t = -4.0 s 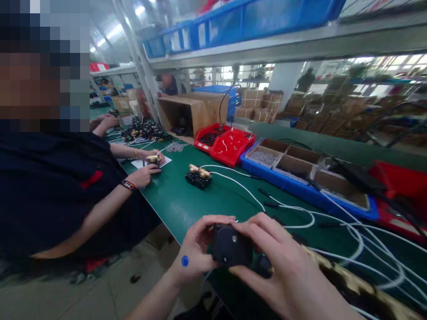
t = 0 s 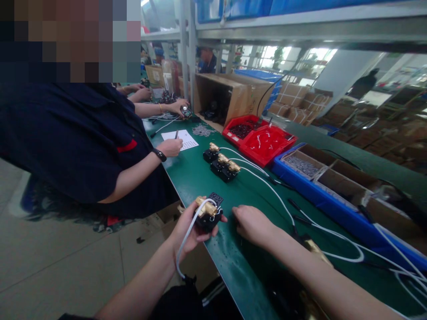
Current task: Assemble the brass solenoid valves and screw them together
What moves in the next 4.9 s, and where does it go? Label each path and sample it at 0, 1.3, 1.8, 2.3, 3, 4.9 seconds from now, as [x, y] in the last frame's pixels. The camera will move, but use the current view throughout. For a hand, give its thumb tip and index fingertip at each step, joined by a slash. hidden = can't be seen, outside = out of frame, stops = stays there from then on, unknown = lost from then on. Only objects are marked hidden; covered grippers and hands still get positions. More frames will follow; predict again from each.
black and brass solenoid valve with white cable: [209, 212] [219, 212] [221, 209] [211, 208] [235, 258] [214, 247]
left hand: [203, 199]/[218, 210] [213, 200]/[228, 207] [211, 198]/[227, 202] [203, 197]/[217, 200] [231, 217]/[242, 242] [214, 219]/[222, 225]
right hand: [230, 224]/[236, 221] [237, 222]/[236, 224] [232, 231]/[227, 233] [243, 250]/[240, 256] [244, 224]/[247, 226] [215, 214]/[221, 211]

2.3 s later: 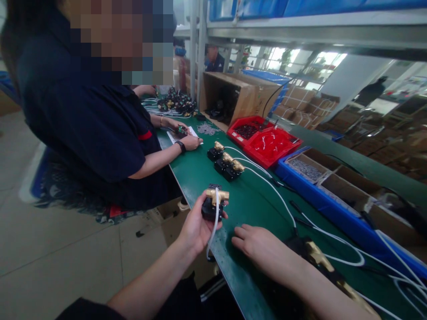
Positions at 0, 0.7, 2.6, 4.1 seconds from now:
black and brass solenoid valve with white cable: [215, 204] [237, 253] [217, 242] [265, 255]
left hand: [207, 193]/[221, 197] [236, 214]/[244, 238] [218, 215]/[225, 221] [248, 231]/[249, 234]
right hand: [244, 247]/[241, 253] [249, 220]/[251, 224] [217, 211]/[223, 208] [256, 292]/[248, 277]

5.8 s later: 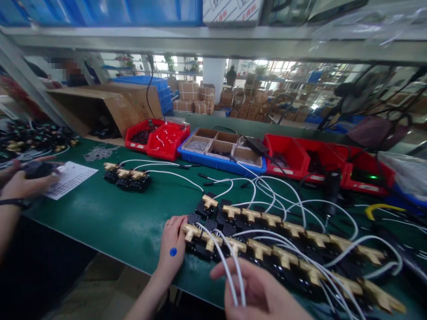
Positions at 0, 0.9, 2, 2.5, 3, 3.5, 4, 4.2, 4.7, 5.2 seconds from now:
black and brass solenoid valve with white cable: [191, 236] [198, 233] [198, 233] [198, 233] [198, 233] [198, 233] [198, 233] [198, 233] [195, 236] [210, 241]
black and brass solenoid valve with white cable: [379, 300] [379, 300] [379, 300] [379, 300] [375, 295] [379, 297] [379, 297] [379, 297] [380, 301] [404, 310]
left hand: [185, 222]/[190, 221] [269, 262]/[286, 259] [315, 289]/[325, 273] [318, 288]/[330, 271] [331, 289]/[334, 275] [344, 295]/[348, 259] [220, 187]/[215, 181] [188, 192]/[192, 194] [191, 203]/[195, 200] [273, 265]/[277, 246]
right hand: [227, 292]/[213, 262] [346, 319]/[354, 315] [362, 261]/[365, 267] [335, 201]/[318, 182] [388, 298]/[363, 281] [402, 258]/[383, 250] [380, 255]/[366, 255] [375, 251]/[359, 255] [368, 253]/[354, 255] [302, 275]/[292, 249]

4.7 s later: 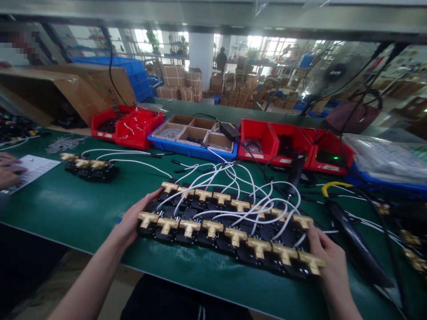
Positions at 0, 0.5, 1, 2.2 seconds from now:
left hand: [148, 192]/[159, 189] [223, 243]/[229, 226] [223, 255]/[226, 232] [167, 247]/[175, 220]
right hand: [308, 226]/[304, 229] [241, 249]/[239, 228] [260, 258]/[256, 238] [239, 267]/[236, 242]

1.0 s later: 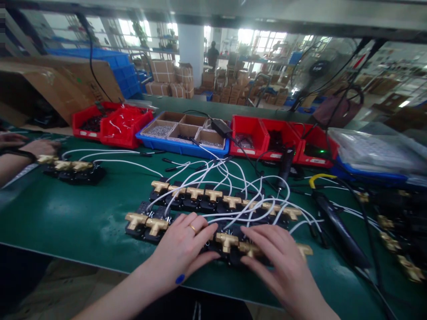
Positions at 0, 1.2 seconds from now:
left hand: [215, 251]/[219, 228] [158, 247]/[165, 220]
right hand: [251, 251]/[247, 232] [230, 262]/[227, 238]

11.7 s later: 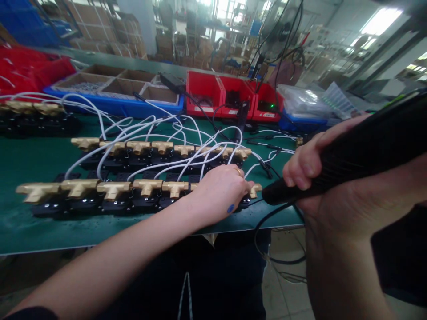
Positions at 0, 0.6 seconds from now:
black electric screwdriver: [366, 147] [399, 139]

